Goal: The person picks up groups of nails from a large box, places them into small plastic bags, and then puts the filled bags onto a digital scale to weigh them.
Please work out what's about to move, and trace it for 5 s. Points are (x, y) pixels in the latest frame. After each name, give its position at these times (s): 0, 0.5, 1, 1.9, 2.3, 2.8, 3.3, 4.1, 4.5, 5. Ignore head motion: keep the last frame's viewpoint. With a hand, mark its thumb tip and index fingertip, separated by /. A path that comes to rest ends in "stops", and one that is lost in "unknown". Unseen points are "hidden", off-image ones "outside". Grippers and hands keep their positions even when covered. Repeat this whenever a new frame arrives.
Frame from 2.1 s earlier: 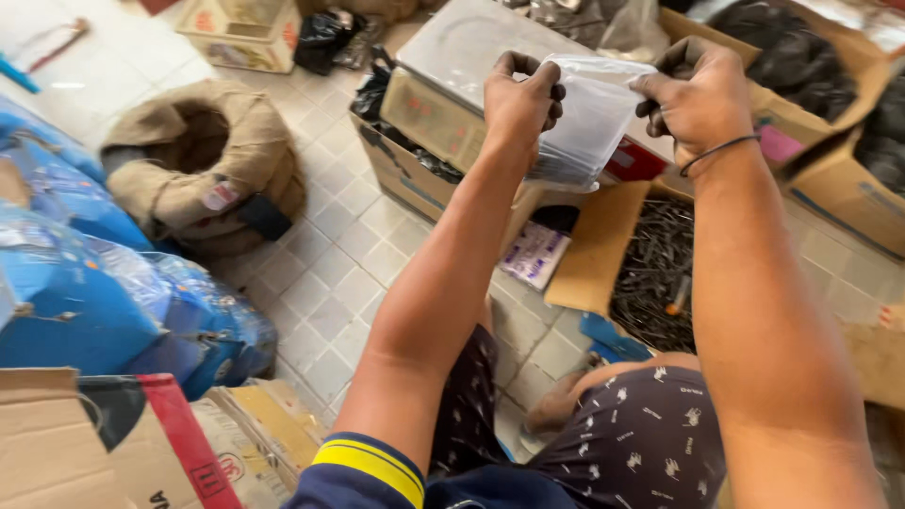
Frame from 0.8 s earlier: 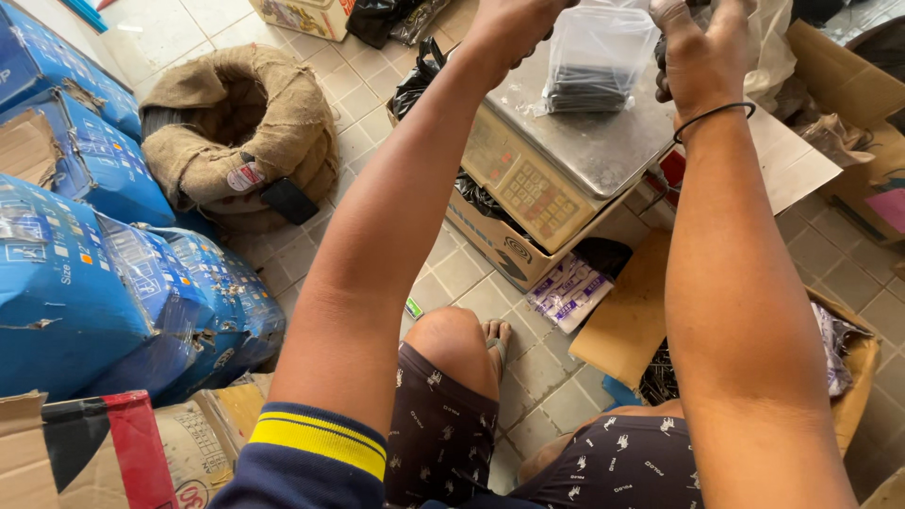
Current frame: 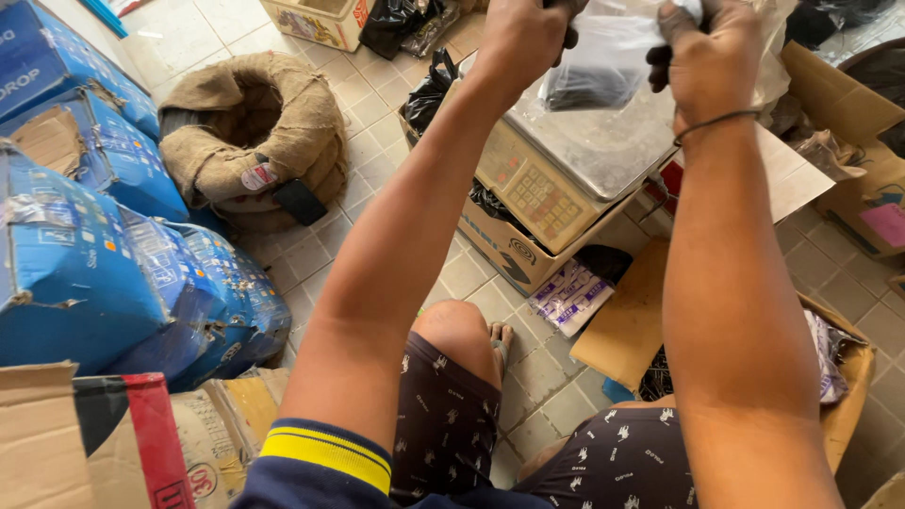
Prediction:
clear plastic bag of nails: (601, 59) (603, 117) (585, 130) (583, 120) (595, 103) (617, 84) (593, 73) (595, 89) (627, 73) (605, 69)
left hand: (581, 2)/(581, 6) (572, 43)/(569, 57) (549, 82)/(539, 106) (553, 73)/(537, 93) (569, 49)/(548, 57) (602, 15)/(585, 43) (563, 21)/(560, 48) (587, 10)/(564, 44) outside/(604, 1) (587, 9)/(583, 9)
right hand: outside (678, 48)/(680, 70) (648, 77)/(661, 107) (647, 66)/(662, 100) (668, 45)/(677, 71) (695, 20)/(700, 38) (600, 224)/(572, 195) (595, 158)/(635, 133) (669, 70)/(647, 64) (653, 41)/(644, 22)

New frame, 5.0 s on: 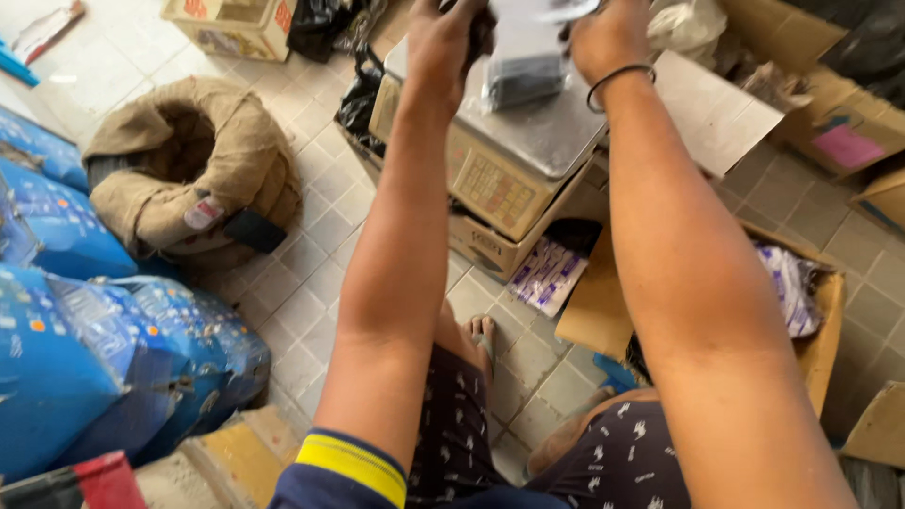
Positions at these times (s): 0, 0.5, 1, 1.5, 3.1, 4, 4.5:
clear plastic bag of nails: (529, 54) (524, 61) (524, 61) (524, 61) (739, 230) (704, 348) (719, 336)
left hand: outside (485, 12)/(477, 14) outside outside/(417, 11) (725, 178)/(726, 181) (692, 333)/(684, 320) (706, 320)/(698, 320)
right hand: (571, 18)/(558, 1) (545, 75)/(567, 7) (543, 75)/(557, 31) (528, 57)/(560, 3) (838, 200)/(800, 226) (704, 401)/(708, 386) (692, 398)/(684, 376)

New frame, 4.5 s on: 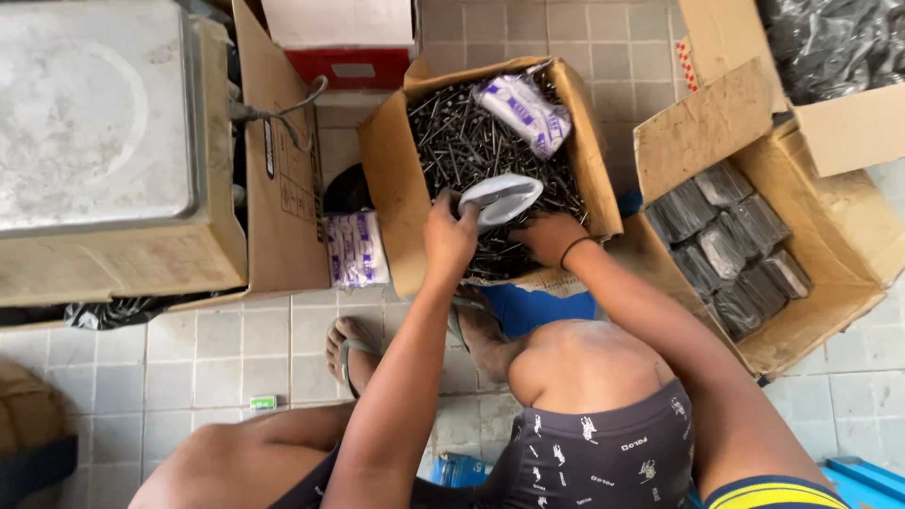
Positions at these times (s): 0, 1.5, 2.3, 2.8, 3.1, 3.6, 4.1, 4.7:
clear plastic bag of nails: (499, 204) (496, 203) (501, 207) (501, 213) (493, 222) (504, 250) stops
bunch of dark nails: hidden (557, 203) (543, 228) (540, 233) (543, 228) (587, 229) (561, 179) (542, 188)
left hand: (473, 206)/(472, 207) (467, 199)/(466, 205) (473, 201)/(471, 208) (472, 200)/(468, 204) (466, 199)/(464, 206) (571, 248)/(565, 206) (550, 201)/(550, 206) (534, 219)/(536, 208)
right hand: (528, 260)/(511, 246) (552, 199)/(549, 182) (538, 246)/(536, 229) (546, 249)/(548, 248) (539, 247)/(533, 229) (554, 251)/(553, 234) (590, 133)/(549, 166) (550, 162)/(554, 151)

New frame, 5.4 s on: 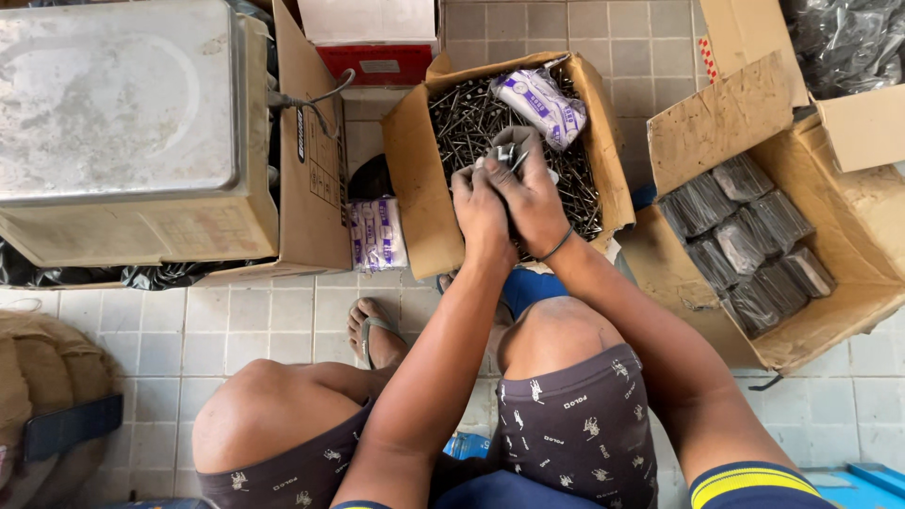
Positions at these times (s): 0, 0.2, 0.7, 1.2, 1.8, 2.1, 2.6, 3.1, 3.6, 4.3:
bunch of dark nails: (506, 158) (519, 173) (546, 154) (516, 164) (535, 132) (543, 144) (519, 163) (508, 186) hidden hidden
left hand: (488, 164)/(494, 172) (489, 144)/(498, 154) (541, 178)/(536, 187) (494, 166)/(517, 213) (515, 138)/(520, 188) (483, 152)/(465, 169) (508, 197)/(494, 189) (498, 193)/(494, 184) (491, 186)/(483, 170) (484, 192)/(473, 187)
right hand: (488, 165)/(498, 147) (537, 126)/(552, 125) (536, 154)/(548, 139) (516, 178)/(520, 183) (518, 148)/(523, 158) (529, 150)/(538, 158) (495, 173)/(510, 166) (526, 198)/(523, 200) (518, 173)/(521, 183) (525, 155)/(525, 138)

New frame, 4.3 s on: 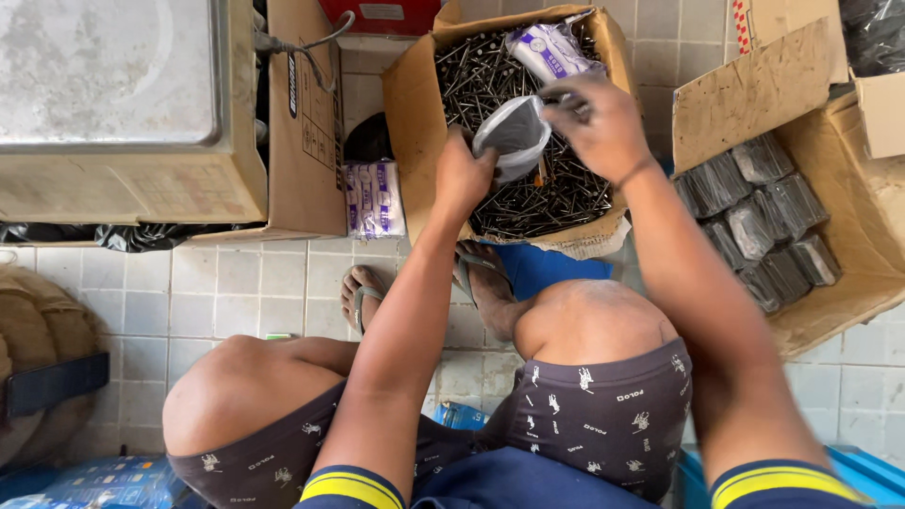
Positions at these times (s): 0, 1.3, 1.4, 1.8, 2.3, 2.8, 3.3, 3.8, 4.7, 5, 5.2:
clear plastic bag of nails: (512, 137) (518, 140) (519, 141) (521, 144) (523, 142) (528, 124) (528, 124) (528, 124) (508, 162) stops
bunch of dark nails: hidden (566, 180) (571, 167) (587, 155) (572, 161) (539, 154) (521, 120) (479, 117) (501, 133) (498, 133) (490, 124)
left hand: (492, 159)/(480, 153) (494, 162)/(491, 152) (495, 160)/(491, 151) (496, 164)/(492, 150) (499, 145)/(481, 152) (538, 134)/(568, 134) (438, 118)/(490, 97) (463, 127)/(479, 120) (502, 147)/(501, 152) stops
right hand: (541, 122)/(542, 102) (557, 182)/(555, 175) (567, 166)/(561, 165) (587, 159)/(582, 162) (577, 166)/(566, 185) (516, 205)/(511, 198) (529, 71)/(508, 76) (472, 139)/(464, 140) (496, 133)/(503, 141) (500, 145)/(493, 140) (481, 141)/(484, 131)

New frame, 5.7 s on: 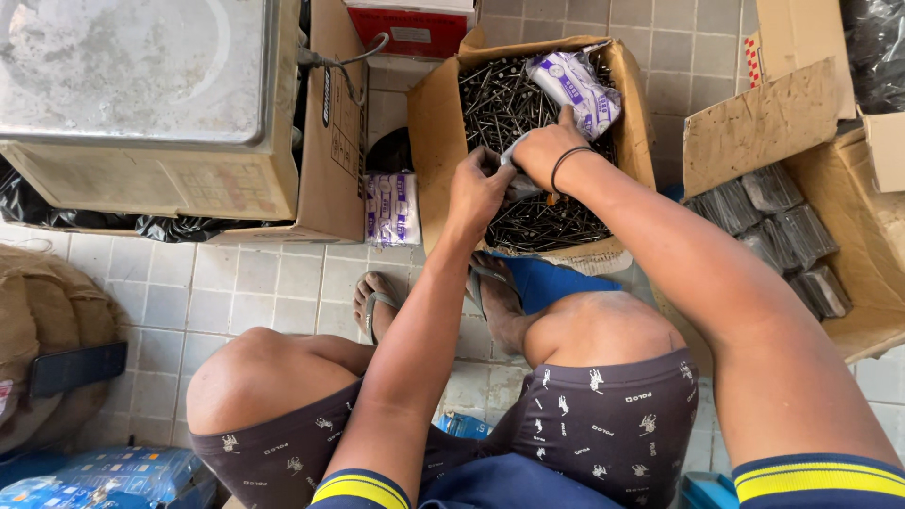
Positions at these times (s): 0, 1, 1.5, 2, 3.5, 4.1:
clear plastic bag of nails: (519, 167) (508, 117) outside outside (89, 34) (89, 34)
left hand: (514, 163)/(511, 166) (464, 120)/(454, 125) outside outside outside (328, 167)/(328, 175)
right hand: (529, 172)/(525, 178) (537, 88)/(549, 79) unknown

